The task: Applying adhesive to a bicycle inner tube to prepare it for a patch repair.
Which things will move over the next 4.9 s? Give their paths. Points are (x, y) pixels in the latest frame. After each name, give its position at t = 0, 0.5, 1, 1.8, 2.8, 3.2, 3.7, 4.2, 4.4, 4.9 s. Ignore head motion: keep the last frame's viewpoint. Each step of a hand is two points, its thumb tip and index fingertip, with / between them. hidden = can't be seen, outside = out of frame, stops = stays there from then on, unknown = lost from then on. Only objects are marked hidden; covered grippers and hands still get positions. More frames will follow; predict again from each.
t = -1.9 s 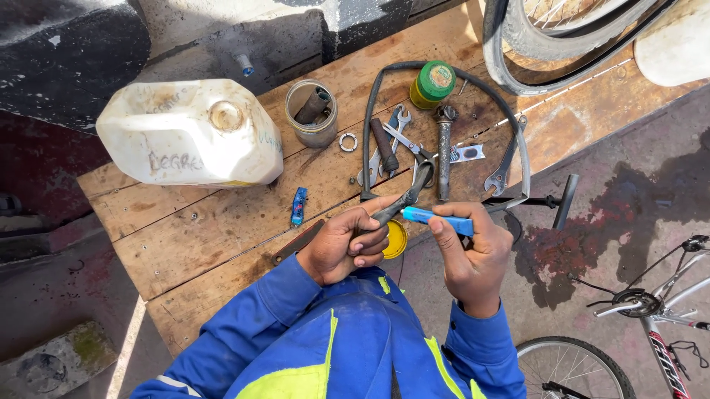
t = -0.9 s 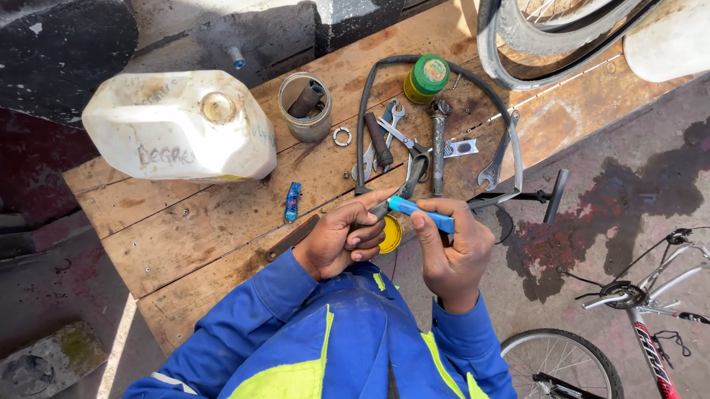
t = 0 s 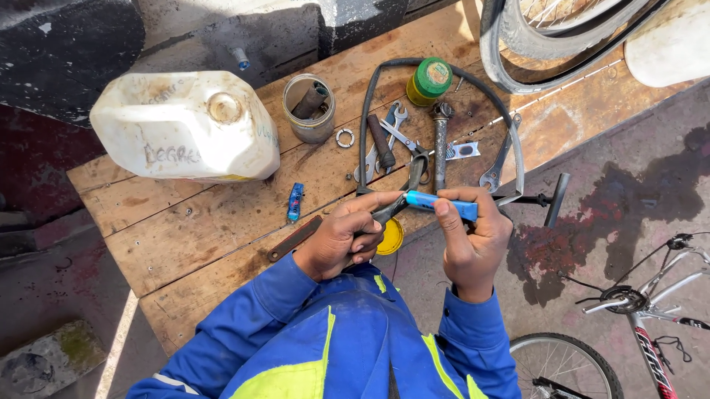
black bicycle inner tube: (396, 205) (407, 215) (410, 201) (404, 197) (403, 197) (399, 196) stops
blue adhesive tube: (442, 205) (460, 190) (486, 183) (445, 200) (440, 201) (432, 204) (427, 206) (426, 206) (427, 204) (418, 206)
left hand: (376, 231)/(406, 192) (385, 237)/(412, 205) (382, 206)/(390, 221) (373, 199)/(385, 198) (376, 209)/(383, 203) (376, 208)/(381, 202) stops
right hand: (444, 199)/(443, 199) (481, 189)/(466, 178) (505, 182)/(493, 174) (467, 200)/(453, 194) (461, 200)/(447, 194) (446, 201)/(436, 195) (435, 201)/(429, 198) (431, 202)/(426, 199) (435, 198)/(429, 197) (424, 201)/(420, 200)

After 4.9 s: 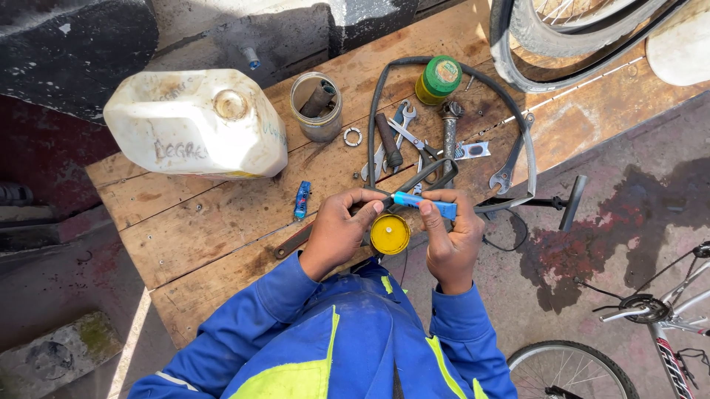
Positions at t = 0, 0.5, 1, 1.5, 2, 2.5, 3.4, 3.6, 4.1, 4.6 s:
black bicycle inner tube: (402, 190) (399, 187) (398, 187) (396, 189) (384, 176) (390, 164) (390, 162) (389, 165) (394, 173) (393, 178)
blue adhesive tube: (423, 204) (423, 201) (424, 204) (427, 195) (425, 199) (399, 199) (380, 191) (381, 191) (386, 200) (384, 205)
small white cap: (388, 231) (388, 231) (388, 231) (388, 231) (388, 231) (388, 231) hidden hidden (410, 201) hidden
left hand: (379, 203)/(384, 196) (375, 199)/(384, 195) (371, 198)/(380, 198) (371, 199)/(380, 198) (358, 188)/(363, 186) (402, 209)/(395, 186) (382, 195)/(379, 182) (384, 198)/(379, 185) (390, 206)/(388, 191) (390, 211)/(388, 194)
right hand: (429, 199)/(425, 198) (431, 196)/(426, 196) (430, 198)/(426, 197) (434, 189)/(428, 190) (432, 208)/(436, 201) (399, 209)/(402, 195) (387, 236)/(390, 225) (386, 232)/(388, 227) (402, 202)/(411, 193) (403, 200)/(392, 192)

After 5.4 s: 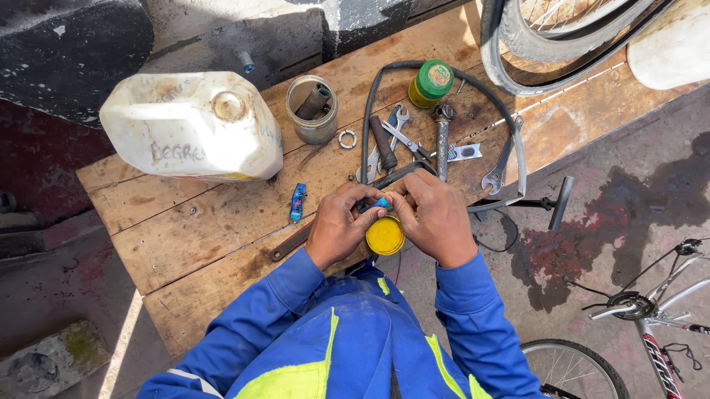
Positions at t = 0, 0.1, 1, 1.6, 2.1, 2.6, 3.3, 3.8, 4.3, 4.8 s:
black bicycle inner tube: (388, 180) (389, 180) (389, 185) (383, 186) (356, 190) (375, 188) (442, 170) (435, 170) (404, 171) (400, 180)
blue adhesive tube: (378, 204) (379, 203) (383, 208) (382, 205) (318, 99) (298, 112) stops
small white cap: hidden hidden hidden (396, 196) (335, 95) (295, 107) stops
left hand: (384, 207)/(382, 192) (383, 208)/(381, 193) (384, 211)/(383, 196) (384, 211)/(382, 195) (349, 203)/(345, 181) (349, 196)/(354, 174) (426, 183)/(430, 167) (411, 181)/(419, 196) (385, 181)/(398, 196) (385, 191)/(393, 210)
right hand: (389, 194)/(396, 198) (388, 192)/(403, 200) (396, 186)/(403, 203) (380, 198)/(393, 200) (320, 96)/(331, 84) (391, 197)/(390, 170) (479, 152)/(475, 154) (464, 148)/(451, 156) (434, 176)/(430, 153) (415, 201)/(405, 177)

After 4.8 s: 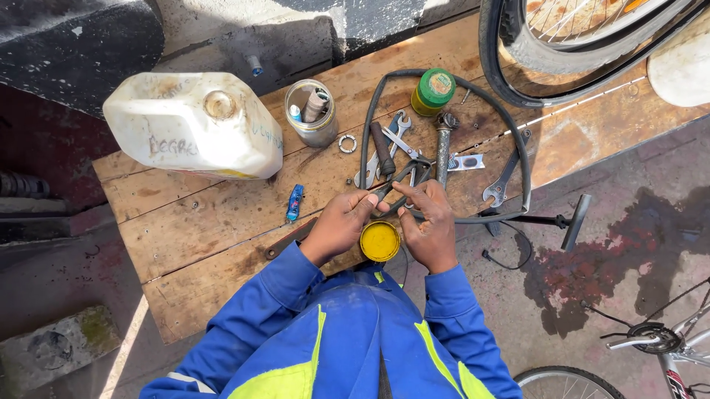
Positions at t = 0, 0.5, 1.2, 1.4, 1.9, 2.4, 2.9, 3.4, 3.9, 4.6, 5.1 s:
black bicycle inner tube: (389, 185) (388, 195) (383, 198) (383, 202) (385, 199) (387, 194) (389, 185) (383, 184) (386, 185) (379, 181) (377, 184)
left hand: (374, 195)/(380, 215) (372, 206)/(375, 209) (367, 203)/(370, 201) (369, 204)/(372, 203) (369, 202)/(376, 201) (365, 192)/(375, 201) (358, 174)/(361, 213) (363, 163)/(357, 206) (364, 167)/(362, 209) (368, 187)/(365, 214) (368, 192)/(366, 212)
right hand: (404, 208)/(395, 183) (404, 207)/(388, 189) (407, 206)/(395, 196) (396, 209)/(387, 195) (409, 210)/(396, 197) (403, 195)/(407, 187) (416, 179)/(410, 168) (415, 182)/(399, 186) (413, 189)/(403, 184) (385, 210)/(381, 182) (384, 214)/(369, 192)

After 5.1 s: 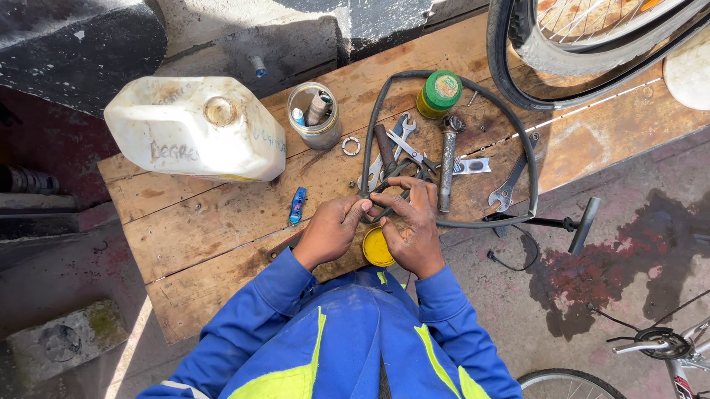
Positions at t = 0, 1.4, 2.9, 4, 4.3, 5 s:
black bicycle inner tube: (380, 188) (389, 206) (411, 222) (437, 206) (431, 206) (429, 207)
left hand: (371, 197)/(368, 217) (373, 214)/(376, 211) (396, 235)/(412, 217) (405, 211)/(418, 212) (407, 207)/(420, 211) (405, 205)/(411, 217)
right hand: (387, 219)/(372, 197) (404, 214)/(391, 196) (453, 198)/(469, 186) (477, 192)/(467, 195) (454, 212)/(447, 199) (453, 212)/(451, 211)

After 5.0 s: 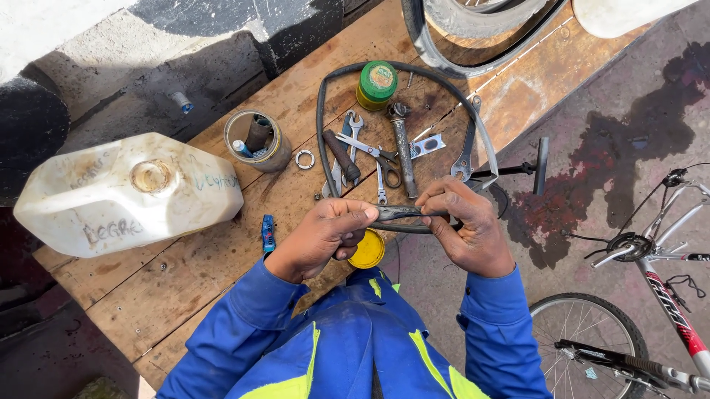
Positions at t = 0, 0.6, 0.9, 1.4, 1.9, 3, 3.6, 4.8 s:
black bicycle inner tube: (397, 212) (397, 207) (397, 209) (395, 199) (376, 192) (388, 203) (398, 210) (407, 214)
left hand: (373, 216)/(383, 225) (371, 212)/(375, 223) (371, 213)/(373, 222) (362, 204)/(374, 203) (348, 209)/(355, 210) (367, 219)/(378, 210) (378, 236)/(391, 213) (382, 247)/(403, 218)
right hand: (421, 212)/(419, 212) (420, 204)/(418, 194) (417, 211)/(421, 181) (438, 189)/(441, 172) (437, 198)/(435, 172) (419, 177)/(401, 182) (434, 176)/(417, 179) (442, 167)/(431, 173)

